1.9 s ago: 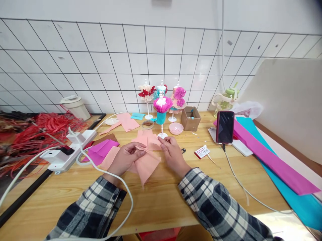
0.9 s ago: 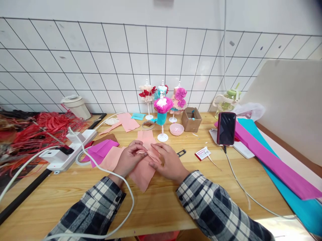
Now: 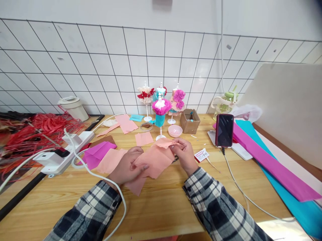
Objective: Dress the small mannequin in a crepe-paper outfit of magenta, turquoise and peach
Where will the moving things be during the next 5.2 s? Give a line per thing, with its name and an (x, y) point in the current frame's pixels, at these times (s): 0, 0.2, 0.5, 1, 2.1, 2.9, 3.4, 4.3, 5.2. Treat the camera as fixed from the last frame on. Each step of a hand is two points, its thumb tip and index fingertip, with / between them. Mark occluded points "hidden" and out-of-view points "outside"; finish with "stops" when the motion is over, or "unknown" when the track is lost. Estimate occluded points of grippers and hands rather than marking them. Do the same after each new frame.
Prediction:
long peach crepe-paper strip: (155, 161) (153, 158) (151, 161) (145, 161) (154, 161) (156, 162) (142, 161) (144, 166) (146, 165)
small black thread snips: (175, 159) (175, 159) (175, 159) (175, 159) hidden hidden (172, 159) (162, 153) (162, 155)
left hand: (148, 165)/(148, 165) (148, 162)/(144, 166) (148, 158)/(149, 160) (145, 151)/(150, 150) (153, 166)/(154, 170) (153, 167)/(154, 170) (143, 152)/(146, 152) (147, 157)/(148, 149) (152, 159)/(150, 150)
right hand: (170, 145)/(169, 146) (174, 141)/(173, 140) (173, 138)/(170, 138) (158, 148)/(154, 161) (168, 143)/(166, 140) (172, 143)/(171, 132) (173, 147)/(172, 140) (165, 149)/(166, 158) (164, 149)/(164, 162)

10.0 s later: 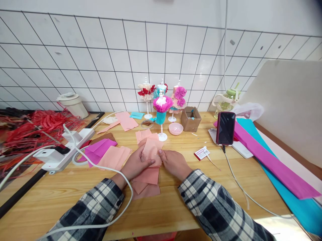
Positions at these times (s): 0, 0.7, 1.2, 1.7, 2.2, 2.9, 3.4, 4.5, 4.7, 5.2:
long peach crepe-paper strip: (151, 161) (151, 161) (148, 162) (149, 162) (149, 162) (150, 162) (150, 162) (152, 165) (152, 165) (153, 168)
left hand: (156, 160)/(151, 142) (154, 157)/(151, 143) (151, 153)/(149, 144) (152, 154)/(151, 150) (153, 155)/(150, 144) (154, 159)/(151, 146) (154, 158)/(151, 141) (154, 155)/(146, 137) stops

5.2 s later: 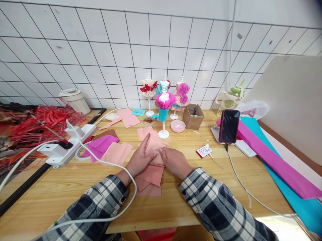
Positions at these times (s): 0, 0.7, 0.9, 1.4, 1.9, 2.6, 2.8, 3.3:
long peach crepe-paper strip: (154, 164) (154, 166) (154, 167) stops
left hand: (158, 152)/(149, 133) (159, 153)/(149, 133) (159, 155)/(151, 134) (159, 156)/(151, 134) (160, 158)/(152, 135) (160, 160)/(152, 135) (160, 161)/(152, 135) (158, 159)/(148, 135)

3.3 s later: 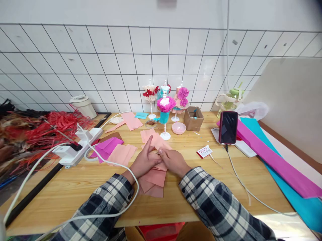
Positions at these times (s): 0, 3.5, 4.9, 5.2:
long peach crepe-paper strip: (156, 169) (108, 134) (106, 139) (105, 141)
left hand: (160, 159)/(151, 137) (107, 135)/(105, 130) (105, 145)/(108, 141) (126, 155)/(130, 151)
right hand: (161, 151)/(161, 158) (161, 160)/(157, 155) (163, 160)/(158, 152) (163, 161)/(158, 152)

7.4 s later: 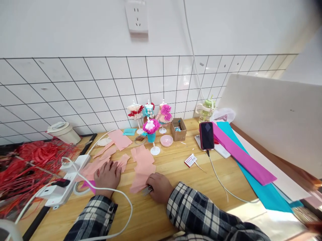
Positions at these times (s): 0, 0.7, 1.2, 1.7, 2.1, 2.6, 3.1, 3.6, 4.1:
long peach crepe-paper strip: (93, 168) (94, 170) (100, 169) (100, 170) (96, 172) stops
small black thread snips: (148, 190) (150, 188) (150, 186) (150, 185) (156, 176) (152, 182) (159, 176) (164, 167) (162, 167)
flat peach crepe-paper sheet: (140, 182) (140, 190) (141, 190) (141, 190) (141, 191) (142, 193) (146, 174) (148, 181) (141, 176)
small peach crepe-paper cutting: (145, 169) (145, 169) (145, 169) (145, 169) (145, 169) (145, 169) (125, 160) (130, 156) (130, 156)
left hand: (121, 167)/(120, 162) (110, 172)/(108, 168) (98, 170)/(96, 170) (92, 166)/(91, 166) (132, 183)/(138, 177) (138, 188)/(138, 179) (119, 167)/(107, 161) (144, 187)/(147, 180) (139, 182)/(139, 173)
right hand: (150, 190)/(147, 186) (150, 189)/(148, 187) (151, 188)/(148, 186) (151, 187)/(148, 185) (154, 175)/(152, 168) (151, 183)/(150, 181) (155, 171)/(154, 169) (160, 167)/(162, 159) (161, 171)/(161, 160)

